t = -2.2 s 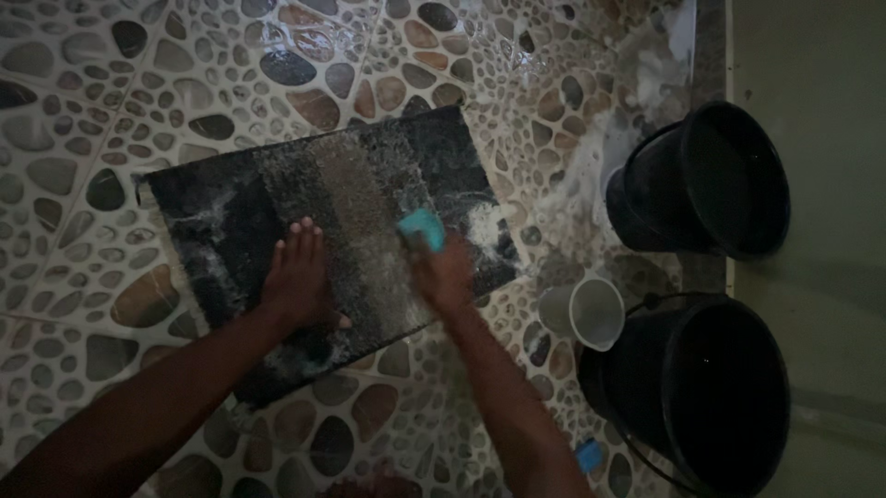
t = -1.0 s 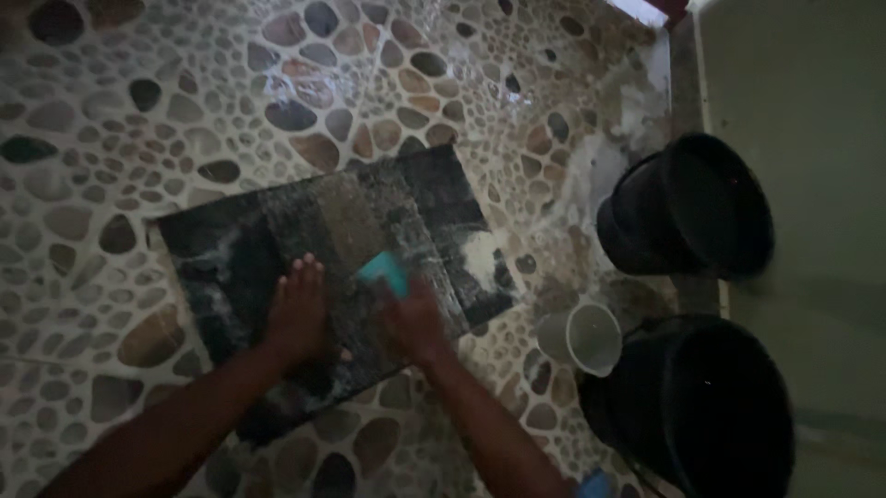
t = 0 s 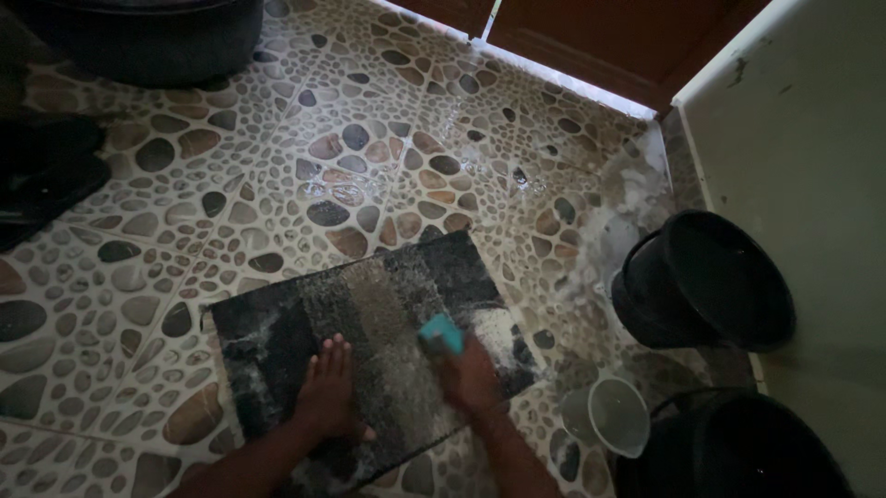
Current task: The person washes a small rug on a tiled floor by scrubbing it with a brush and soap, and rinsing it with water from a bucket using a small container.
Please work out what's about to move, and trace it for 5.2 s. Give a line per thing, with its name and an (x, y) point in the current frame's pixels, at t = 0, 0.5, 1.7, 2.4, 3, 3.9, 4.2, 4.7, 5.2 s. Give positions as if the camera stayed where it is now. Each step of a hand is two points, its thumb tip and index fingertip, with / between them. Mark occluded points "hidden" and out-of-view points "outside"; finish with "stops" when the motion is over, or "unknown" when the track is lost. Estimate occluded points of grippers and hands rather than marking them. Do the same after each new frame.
turquoise scrub brush: (442, 336) (388, 366) (447, 359) (452, 342) (464, 328) (446, 324) (449, 336) (367, 374) (432, 342)
small dark striped rug: (371, 354) (373, 356) (370, 381) (372, 389) (374, 390) (372, 389) (375, 395) (376, 405) (380, 405)
left hand: (374, 439)/(344, 346) (371, 440)/(344, 346) (375, 421)/(356, 345) (366, 425)/(346, 343) (369, 425)/(340, 341) (355, 426)/(335, 340) (323, 416)/(333, 337) (350, 431)/(339, 348) (353, 436)/(341, 349)
right hand: (438, 361)/(440, 332) (397, 391)/(391, 362) (434, 384)/(444, 354) (446, 369)/(444, 337) (455, 349)/(461, 325) (431, 346)/(442, 318) (436, 358)/(445, 331) (367, 388)/(378, 375) (416, 372)/(426, 345)

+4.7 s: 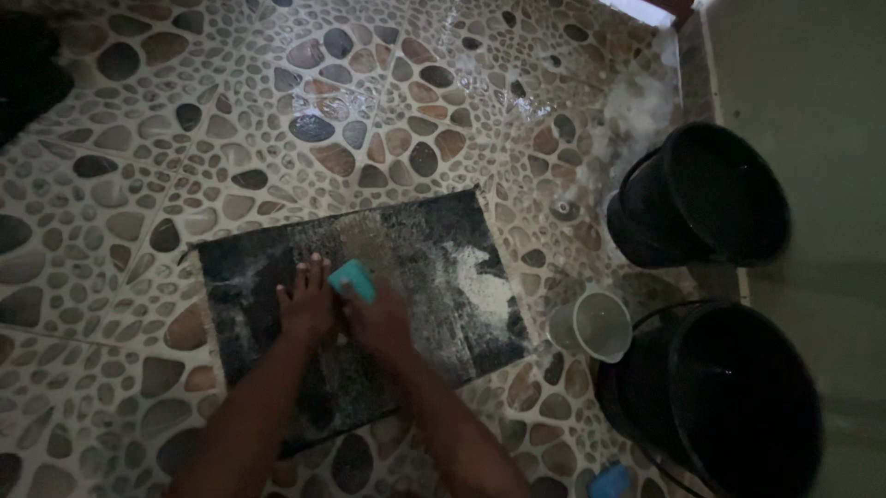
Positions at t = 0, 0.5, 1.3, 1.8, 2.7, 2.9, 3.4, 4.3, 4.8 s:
turquoise scrub brush: (353, 282) (418, 254) (361, 264) (401, 235) (408, 239) (434, 222) (428, 227) (414, 232) (440, 227)
left hand: (339, 335)/(326, 259) (342, 339)/(328, 259) (349, 336)/(329, 257) (347, 339)/(331, 260) (344, 339)/(328, 257) (346, 334)/(329, 252) (348, 336)/(332, 254) (351, 322)/(326, 248) (355, 321)/(328, 246)
right hand: (353, 295)/(365, 284) (402, 282)/(412, 256) (366, 289)/(367, 263) (401, 268)/(400, 239) (402, 271)/(409, 243) (420, 246)/(434, 225) (419, 258)/(423, 236) (406, 261)/(418, 238) (427, 255)/(437, 228)

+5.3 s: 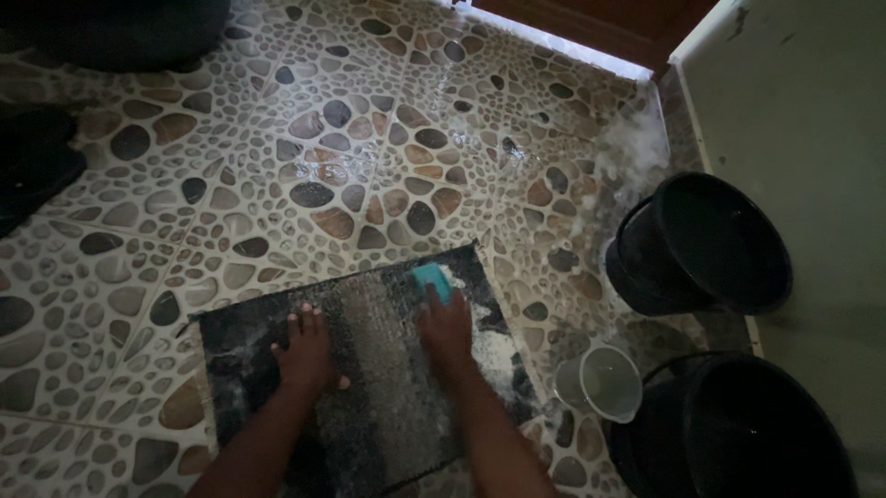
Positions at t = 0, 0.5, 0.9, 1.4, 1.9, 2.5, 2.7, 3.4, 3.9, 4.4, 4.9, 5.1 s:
turquoise scrub brush: (433, 282) (385, 306) (377, 277) (426, 263) (414, 257) (368, 268) (428, 249) (448, 231) (417, 236) (402, 236) (441, 226) (420, 244)
small dark striped rug: (365, 373) (362, 368) (373, 341) stops
left hand: (345, 385)/(315, 310) (347, 381)/(319, 306) (361, 341)/(327, 272) (328, 345)/(326, 282) (333, 344)/(329, 272) (364, 314)/(352, 275) (368, 329)/(353, 268) (370, 332)/(355, 272) (371, 331)/(355, 268) (363, 319)/(357, 266) (369, 339)/(354, 272) (370, 338)/(354, 273)
right hand: (419, 313)/(426, 284) (383, 341)/(383, 311) (375, 307)/(373, 278) (414, 289)/(418, 262) (412, 285)/(414, 258) (377, 295)/(376, 270) (423, 280)/(430, 255) (438, 253)/(445, 229) (420, 266)/(421, 241) (405, 258)/(412, 238) (433, 255)/(441, 234) (421, 270)/(422, 254)

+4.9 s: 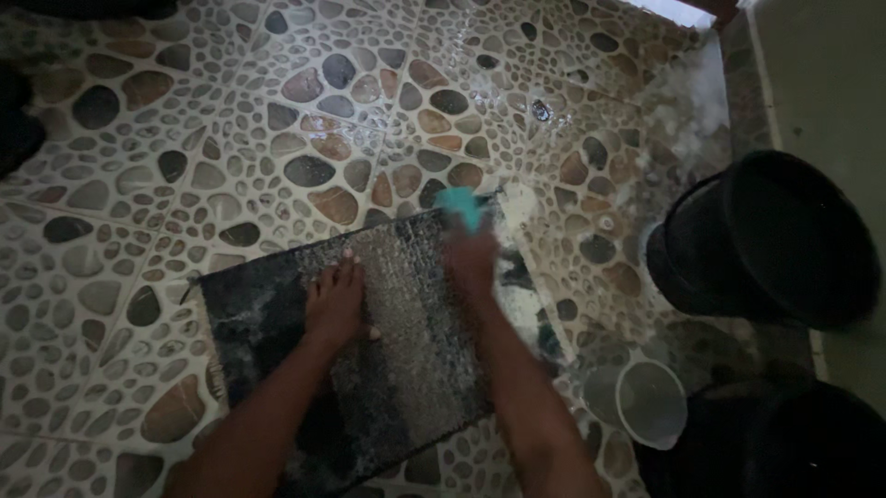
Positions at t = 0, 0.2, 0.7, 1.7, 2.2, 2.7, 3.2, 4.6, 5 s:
turquoise scrub brush: (460, 209) (435, 229) (434, 258) (427, 284) (495, 270) (485, 287) (396, 338) (500, 327) (380, 317)
small dark striped rug: (378, 335) (378, 335) (379, 336) (353, 352) (346, 351) (346, 356) (344, 353) (326, 365) (323, 361)
left hand: (375, 338)/(358, 262) (375, 337)/(358, 262) (382, 326)/(365, 259) (351, 354)/(323, 280) (350, 355)/(322, 284) (349, 356)/(320, 282) (347, 344)/(319, 280) (357, 410)/(330, 334) (344, 346)/(321, 297)
right hand: (449, 243)/(459, 219) (435, 260)/(437, 241) (428, 290)/(433, 260) (424, 302)/(441, 285) (488, 288)/(503, 291) (481, 318)/(481, 293) (399, 369)/(391, 344) (490, 358)/(499, 327) (397, 352)/(390, 323)

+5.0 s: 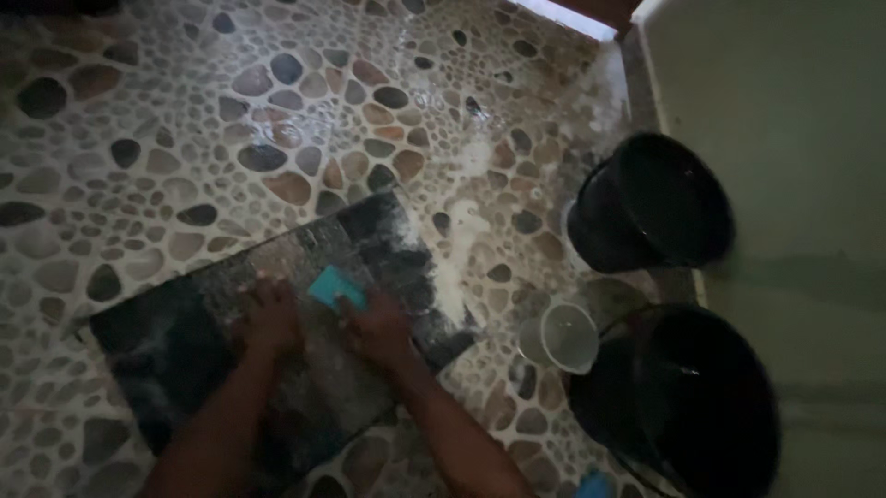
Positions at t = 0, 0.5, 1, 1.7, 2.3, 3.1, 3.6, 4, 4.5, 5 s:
turquoise scrub brush: (336, 290) (425, 232) (435, 228) (404, 211) (385, 205) (430, 191) (402, 224) (337, 276) (423, 249) (449, 255)
left hand: (303, 321)/(280, 278) (315, 347)/(285, 278) (306, 347)/(287, 283) (313, 350)/(287, 278) (306, 354)/(282, 283) (303, 349)/(285, 278) (311, 350)/(285, 281) (306, 351)/(285, 283) (313, 352)/(285, 278) (316, 354)/(285, 282)
right hand: (353, 322)/(347, 296) (418, 258)/(422, 236) (431, 253)/(438, 228) (399, 235)/(406, 213) (378, 230)/(386, 209) (422, 215)/(431, 198) (396, 250)/(404, 229) (352, 299)/(350, 272) (417, 265)/(432, 269) (433, 276)/(443, 253)

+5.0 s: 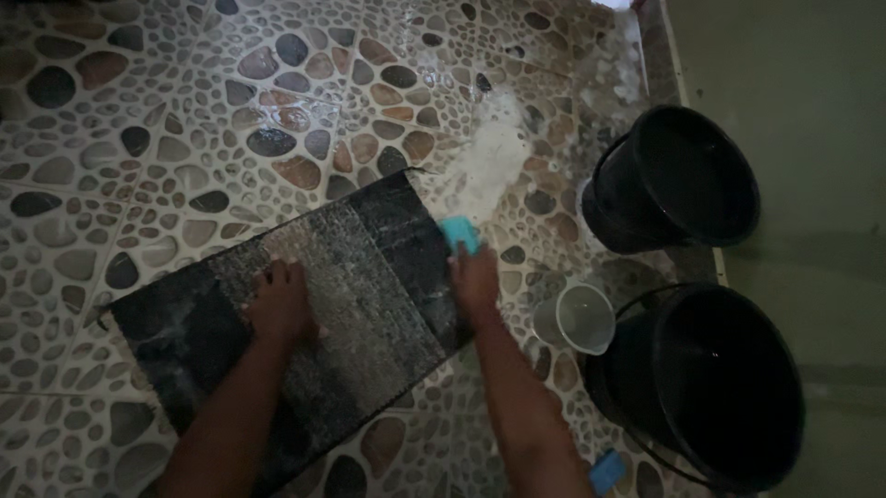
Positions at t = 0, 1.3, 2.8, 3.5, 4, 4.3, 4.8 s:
turquoise scrub brush: (461, 237) (455, 270) (478, 251) (477, 291) (497, 294) (422, 328) (482, 284)
left hand: (327, 338)/(294, 265) (359, 362)/(333, 304) (370, 374)/(346, 307) stops
right hand: (445, 258)/(454, 234) (448, 298)/(453, 273) (466, 273)/(476, 255) (470, 312)/(480, 292) (485, 318)/(501, 300) (422, 355)/(422, 326) (479, 309)/(486, 287)

